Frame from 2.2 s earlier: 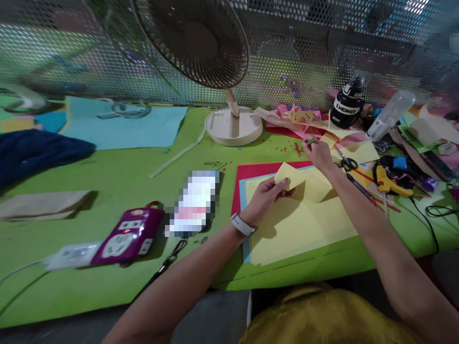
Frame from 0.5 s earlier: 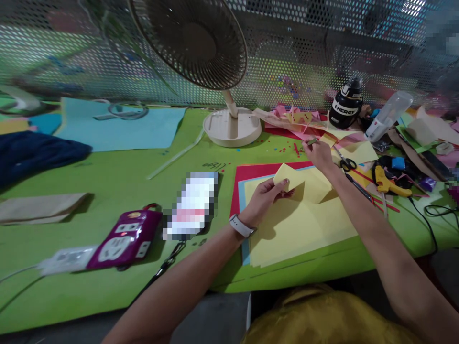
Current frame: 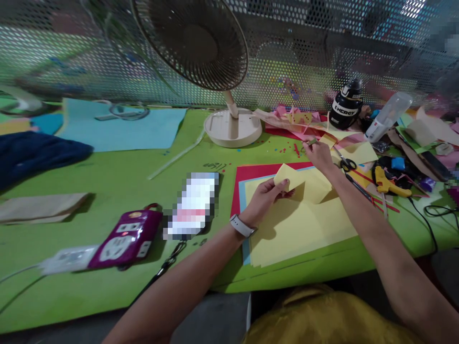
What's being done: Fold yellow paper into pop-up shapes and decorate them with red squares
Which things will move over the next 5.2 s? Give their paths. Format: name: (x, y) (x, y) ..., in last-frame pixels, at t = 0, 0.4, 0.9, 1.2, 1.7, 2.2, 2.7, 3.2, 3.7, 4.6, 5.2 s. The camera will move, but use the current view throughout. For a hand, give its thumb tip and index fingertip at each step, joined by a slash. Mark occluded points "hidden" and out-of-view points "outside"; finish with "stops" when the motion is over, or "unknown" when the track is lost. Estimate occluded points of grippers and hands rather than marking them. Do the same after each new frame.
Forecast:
folded yellow paper cutout: (305, 183) (305, 181) (305, 180) (304, 183) (303, 187) (302, 188) (303, 188) (304, 188) (306, 189) (306, 190) (309, 192)
metal tweezers: (310, 143) (324, 126) (321, 171) (323, 173) (327, 176) (327, 190) (328, 190) (330, 188) (332, 190) (330, 192) (336, 175)
left hand: (291, 180)/(289, 186) (290, 179)/(290, 184) (294, 181)/(289, 184) (297, 188)/(294, 184) (297, 188)/(293, 186) (296, 190)/(294, 187) (297, 190)/(295, 188) (296, 189)/(295, 187) (298, 192)/(297, 189) (300, 192)/(298, 189) (303, 195)/(300, 193)
right hand: (305, 143)/(303, 142) (313, 116)/(314, 122) (312, 158)/(315, 161) (314, 159)/(318, 161) (315, 160)/(318, 161) (311, 176)/(313, 170) (311, 177)/(310, 172) (316, 170)/(316, 166) (319, 171)/(320, 167) (316, 174)/(314, 169) (314, 170)/(313, 161)

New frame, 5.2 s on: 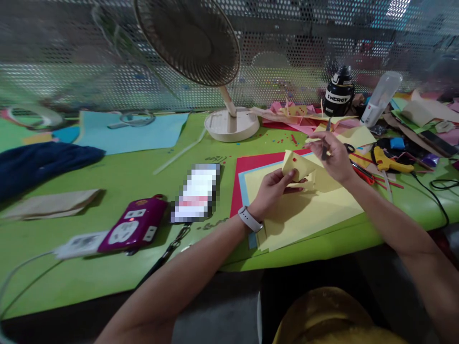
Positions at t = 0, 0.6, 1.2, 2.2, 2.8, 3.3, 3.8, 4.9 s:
metal tweezers: (326, 137) (316, 148) (315, 149) (315, 150) (328, 139) (326, 154) (327, 150) (327, 150)
yellow hot glue gun: (387, 161) (387, 161) (387, 161) (387, 161) (387, 161) (387, 161) (384, 159) (396, 145)
small red paper square: (295, 160) (297, 162) (297, 163) (297, 163) (288, 156) (288, 152) stops
left hand: (299, 170)/(298, 174) (302, 174)/(301, 176) (302, 174)/(301, 176) (301, 173)/(300, 177) (294, 165)/(288, 173) (295, 169)/(290, 172) (297, 169)/(293, 172) (297, 169)/(294, 170)
right hand: (307, 143)/(307, 138) (297, 164)/(300, 147) (296, 165)/(296, 146) (297, 165)/(295, 147) (320, 147)/(313, 141) (329, 161)/(320, 158) (385, 167)/(386, 154) (393, 155)/(392, 146)

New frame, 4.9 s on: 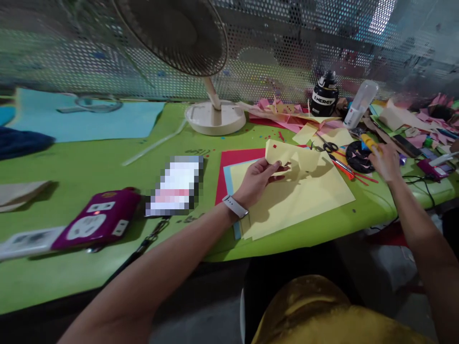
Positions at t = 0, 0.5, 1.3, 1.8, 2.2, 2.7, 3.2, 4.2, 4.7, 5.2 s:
folded yellow paper cutout: (297, 157) (293, 153) (288, 154) (288, 155) (289, 155) (288, 155) (289, 156) (292, 156) (293, 155) (284, 147)
yellow hot glue gun: (372, 145) (316, 134) (303, 151) (304, 151) (304, 151) (304, 151) (304, 152) (354, 126) (362, 155) (356, 149)
small red paper square: (275, 146) (272, 144) (274, 144) (274, 145) (275, 145) (274, 144) (274, 145) (275, 146) (274, 145) (262, 139)
left hand: (284, 162)/(280, 165) (282, 159)/(274, 169) (282, 159)/(280, 164) (282, 160)/(280, 165) (283, 161)/(281, 164) (282, 160)/(280, 165) (283, 161)/(282, 163) (283, 161)/(282, 165) (283, 162)/(280, 163) (272, 156)/(266, 161)
right hand: (370, 154)/(369, 147) (305, 152)/(311, 148) (298, 166)/(299, 161) (298, 167)/(300, 161) (298, 168)/(300, 163) (298, 166)/(299, 162) (297, 165)/(299, 162) (338, 137)/(339, 136) (364, 165)/(363, 155) (334, 157)/(327, 154)

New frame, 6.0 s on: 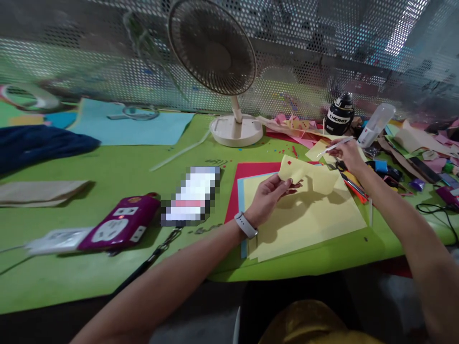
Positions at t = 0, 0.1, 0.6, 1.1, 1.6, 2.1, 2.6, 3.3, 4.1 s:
metal tweezers: (334, 146) (333, 147) (324, 134) (303, 132) (304, 135) (302, 136) (304, 137) (303, 140) (302, 142)
right hand: (332, 143)/(332, 144) (328, 144)/(327, 146) (315, 144)/(319, 148) (295, 139)/(298, 144) (299, 144)/(302, 151) (298, 145)/(300, 152) (298, 145)/(301, 152) (299, 149)/(298, 152) (298, 150)/(297, 153)

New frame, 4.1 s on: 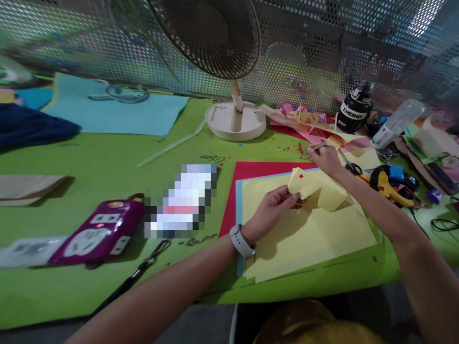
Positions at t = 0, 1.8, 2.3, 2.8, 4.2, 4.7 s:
metal tweezers: (316, 149) hidden (348, 156) (331, 191) (335, 181) (336, 181)
small red paper square: (301, 158) hidden (313, 159) (298, 190) stops

